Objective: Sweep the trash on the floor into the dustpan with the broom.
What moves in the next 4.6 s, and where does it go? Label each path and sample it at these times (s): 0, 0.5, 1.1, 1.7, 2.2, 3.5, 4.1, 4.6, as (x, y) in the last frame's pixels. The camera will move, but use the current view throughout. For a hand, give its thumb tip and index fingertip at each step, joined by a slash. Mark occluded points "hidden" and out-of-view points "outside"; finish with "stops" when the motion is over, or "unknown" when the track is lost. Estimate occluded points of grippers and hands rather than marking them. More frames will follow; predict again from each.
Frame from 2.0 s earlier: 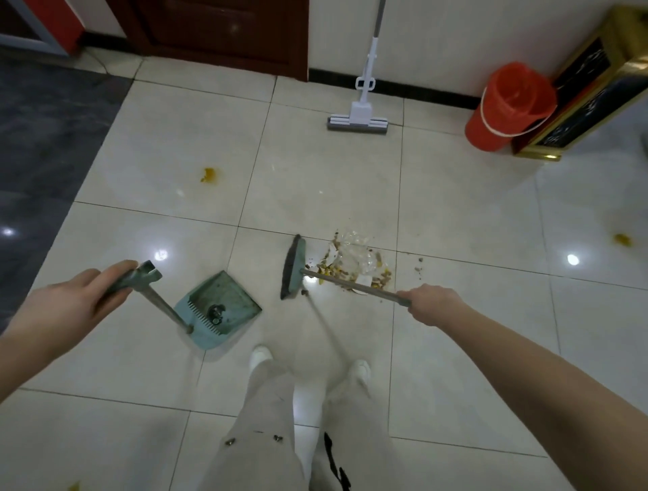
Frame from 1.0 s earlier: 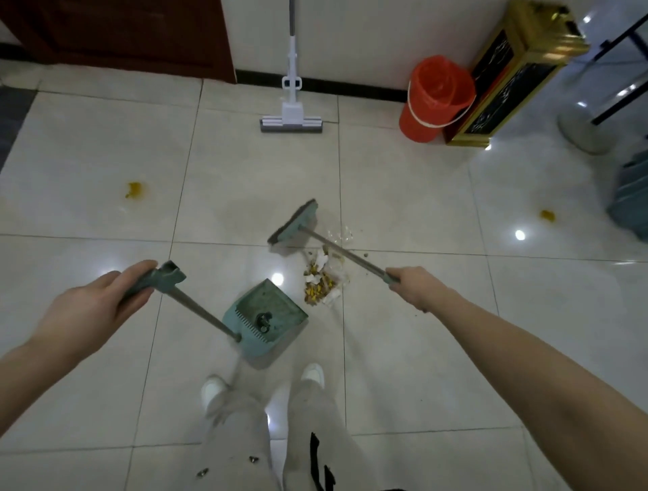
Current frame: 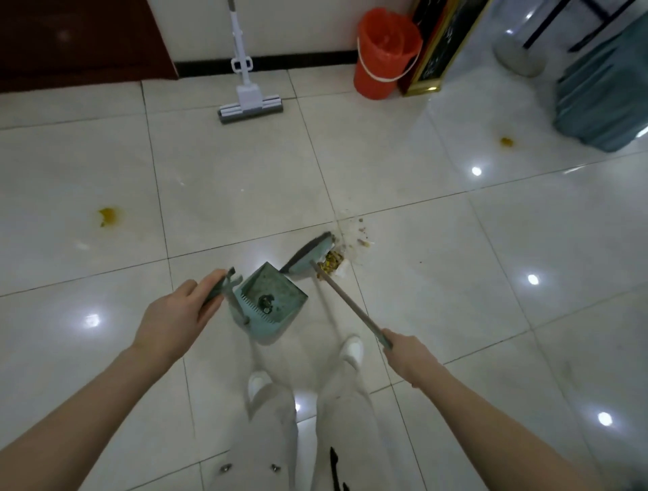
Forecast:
teal broom with grey handle: (310, 255) (347, 186) (366, 204) (315, 298) (319, 299) (362, 328) (354, 387) (410, 399)
teal long-handled dustpan: (268, 301) (318, 286) (328, 279) (286, 341) (290, 351) (334, 389) (328, 429) (313, 479)
pile of cigarette butts and wrapper scraps: (332, 261) (344, 249) (344, 249) (328, 309) (313, 326) (330, 353) (341, 404) (321, 444)
left hand: (222, 297)/(220, 275) (261, 299)/(256, 278) (259, 291)/(254, 271) (273, 309)/(271, 283) (268, 328)/(270, 302) (313, 367)/(310, 341) (305, 391)/(302, 364) (282, 456)/(282, 422)
right hand: (389, 345)/(383, 337) (404, 242)/(398, 247) (397, 277)/(389, 274) (352, 405)/(344, 401) (401, 401)/(390, 399) (398, 450)/(390, 431) outside outside

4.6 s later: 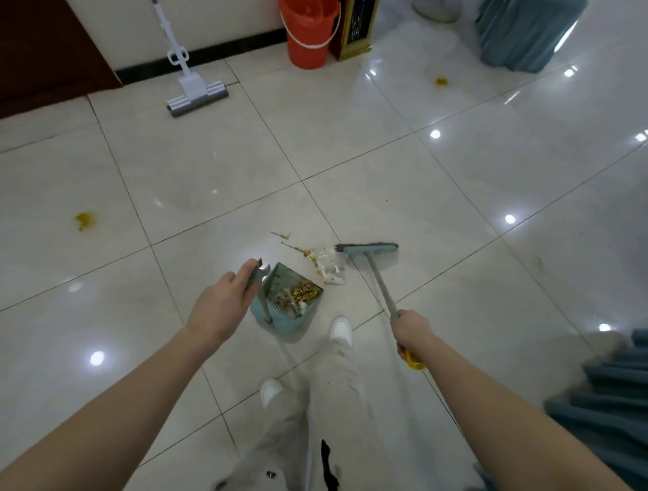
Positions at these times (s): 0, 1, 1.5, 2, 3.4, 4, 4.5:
teal broom with grey handle: (367, 249) (308, 284) (296, 215) (296, 213) (326, 261) (307, 306) (318, 265)
teal long-handled dustpan: (288, 299) (271, 313) (263, 296) (265, 277) (270, 326) (272, 333) (293, 338)
pile of cigarette butts and wrapper scraps: (299, 296) (278, 304) (272, 289) (270, 271) (279, 321) (280, 332) (300, 330)
left hand: (257, 281)/(253, 262) (245, 286)/(241, 269) (235, 285)/(230, 267) (237, 280)/(232, 259) (247, 320)/(245, 296) (255, 313)/(252, 292) (269, 336)/(260, 314)
right hand: (404, 323)/(395, 328) (405, 356)/(404, 363) (361, 267)/(359, 277) (341, 281)/(338, 284) (373, 334)/(370, 340) (401, 402)/(396, 402) (407, 327)/(407, 332)

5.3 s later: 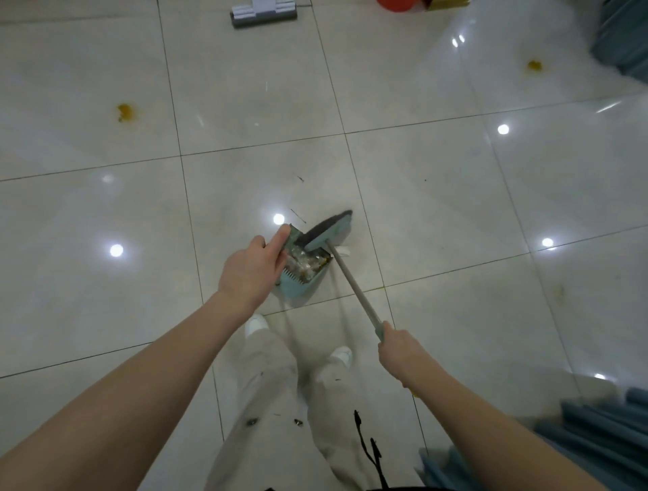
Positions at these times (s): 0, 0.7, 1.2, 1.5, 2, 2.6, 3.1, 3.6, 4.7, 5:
teal broom with grey handle: (326, 232) (347, 233) (391, 268) (370, 276) (367, 252) (360, 253) (344, 274) (345, 240) (313, 164) (299, 159)
teal long-handled dustpan: (302, 267) (309, 281) (331, 303) (334, 307) (326, 308) (321, 302) (327, 310) (307, 317) (269, 280) (258, 262)
pile of cigarette butts and wrapper scraps: (305, 263) (315, 279) (336, 301) (338, 304) (331, 310) (326, 304) (334, 309) (314, 318) (275, 282) (263, 263)
left hand: (284, 250)/(282, 227) (284, 283)/(282, 257) (308, 306)/(305, 281) (310, 301)/(308, 277) (297, 306)/(293, 280) (300, 295)/(296, 271) (300, 302)/(294, 277) (281, 322)/(275, 298) (244, 280)/(240, 257) (237, 267)/(236, 245)
right hand: (388, 341)/(386, 330) (440, 331)/(439, 331) (430, 362)/(430, 368) (441, 387)/(437, 386) (460, 348)/(457, 353) (400, 351)/(399, 351) (447, 364)/(441, 364) (400, 322)/(398, 322) (370, 222)/(372, 234) (342, 206)/(344, 214)

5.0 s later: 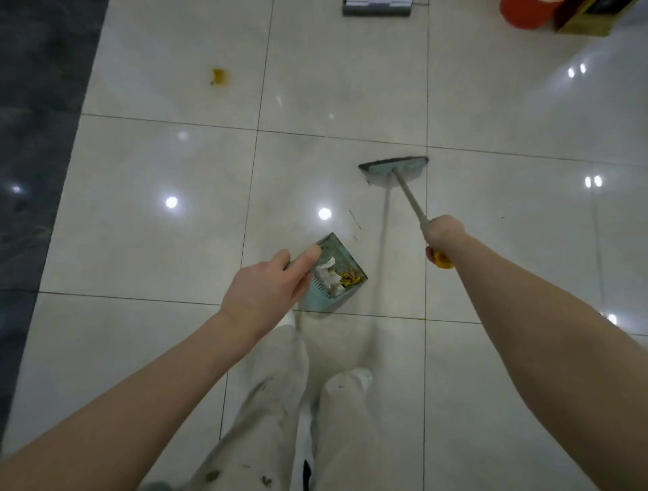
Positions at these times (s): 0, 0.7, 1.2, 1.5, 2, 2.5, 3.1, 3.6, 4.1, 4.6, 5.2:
teal broom with grey handle: (394, 165) (364, 268) (388, 275) (419, 270) (386, 312) (399, 262) (377, 291) (424, 294) (414, 321) (514, 332) outside
teal long-handled dustpan: (332, 274) (345, 312) (345, 334) (352, 341) (355, 347) (352, 344) (348, 348) (359, 362) (369, 368) (397, 382) (545, 332)
pile of cigarette butts and wrapper scraps: (337, 277) (354, 314) (352, 338) (358, 344) (360, 351) (359, 349) (354, 349) (363, 366) (375, 372) (406, 386) (554, 338)
left hand: (308, 273)/(313, 248) (315, 289)/(322, 259) (317, 312)/(318, 278) (320, 328)/(320, 296) (327, 327)/(327, 298) (323, 327)/(321, 297) (322, 330)/(320, 300) (327, 353)/(328, 318) (340, 351)/(341, 316) (358, 326)/(359, 295) (533, 261)/(538, 232)
right hand: (426, 229)/(425, 239) (422, 409)/(419, 404) (487, 409)/(476, 406) (467, 385)/(457, 384) (478, 454)/(471, 452) (451, 371)/(441, 370) (482, 432)/(478, 422) (465, 415)/(457, 414) (538, 482)/(524, 477) outside outside

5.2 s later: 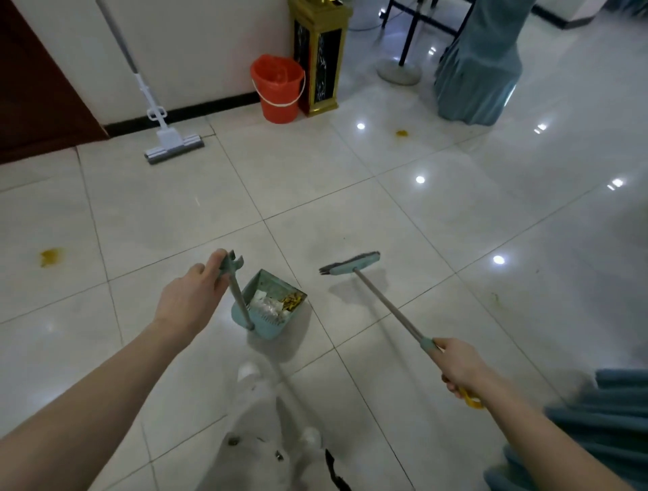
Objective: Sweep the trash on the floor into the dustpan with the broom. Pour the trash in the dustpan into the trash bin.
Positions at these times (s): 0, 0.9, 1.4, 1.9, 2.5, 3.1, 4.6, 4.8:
teal broom with grey handle: (350, 264) (375, 163) (356, 185) (374, 180) (372, 206) (380, 189) (345, 52) (325, 14)
teal long-handled dustpan: (269, 305) (333, 176) (336, 175) (338, 183) (348, 193) (345, 196) (322, 94) (313, 54)
pile of cigarette butts and wrapper scraps: (276, 305) (335, 177) (339, 176) (339, 186) (350, 194) (347, 197) (326, 96) (317, 56)
left hand: (226, 271)/(221, 255) (319, 162)/(320, 154) (326, 159)/(326, 152) (328, 169)/(329, 162) (341, 178)/(343, 171) (334, 179)/(337, 172) (296, 55)/(292, 39) (283, 11)/outside
right hand: (429, 342)/(426, 353) (396, 215)/(391, 222) (373, 246)/(371, 252) (409, 241)/(401, 247) (383, 274)/(380, 280) (392, 246)/(386, 252) (408, 114)/(408, 115) (399, 69)/(396, 70)

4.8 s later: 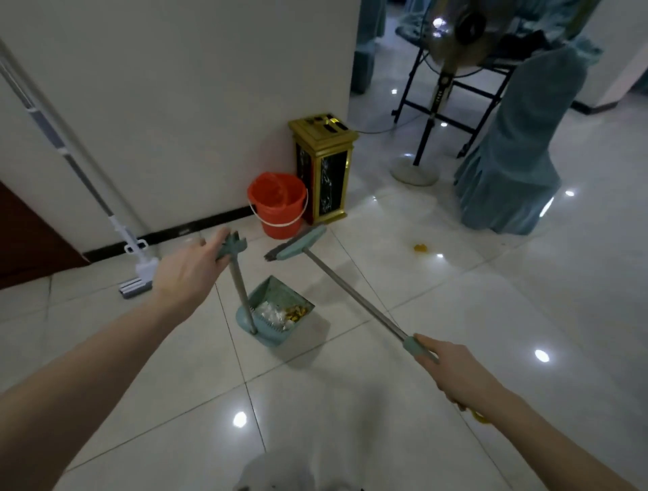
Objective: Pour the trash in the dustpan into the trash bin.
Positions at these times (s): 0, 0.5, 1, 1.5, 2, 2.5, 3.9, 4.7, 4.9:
teal broom with grey handle: (298, 244) (260, 121) (270, 86) (276, 103) (280, 99) (289, 114) (297, 109) (289, 102) (291, 115)
teal long-handled dustpan: (274, 312) (231, 167) (247, 106) (269, 99) (268, 102) (276, 103) (285, 114) (277, 107) (277, 108)
pile of cigarette butts and wrapper scraps: (281, 315) (237, 169) (252, 109) (274, 104) (273, 106) (279, 108) (287, 120) (282, 114) (281, 116)
left hand: (229, 255)/(224, 232) (200, 103)/(197, 86) (235, 74)/(242, 56) (264, 87)/(281, 69) (269, 90)/(289, 87) (280, 102)/(290, 90) (282, 110)/(294, 99) (275, 99)/(286, 87) (268, 101)/(282, 90)
right hand: (417, 348)/(412, 331) (347, 182)/(349, 185) (344, 135)/(344, 137) (339, 147)/(337, 149) (322, 160)/(320, 156) (335, 166)/(337, 171) (336, 167)/(342, 172) (324, 169)/(327, 175) (335, 172)/(336, 175)

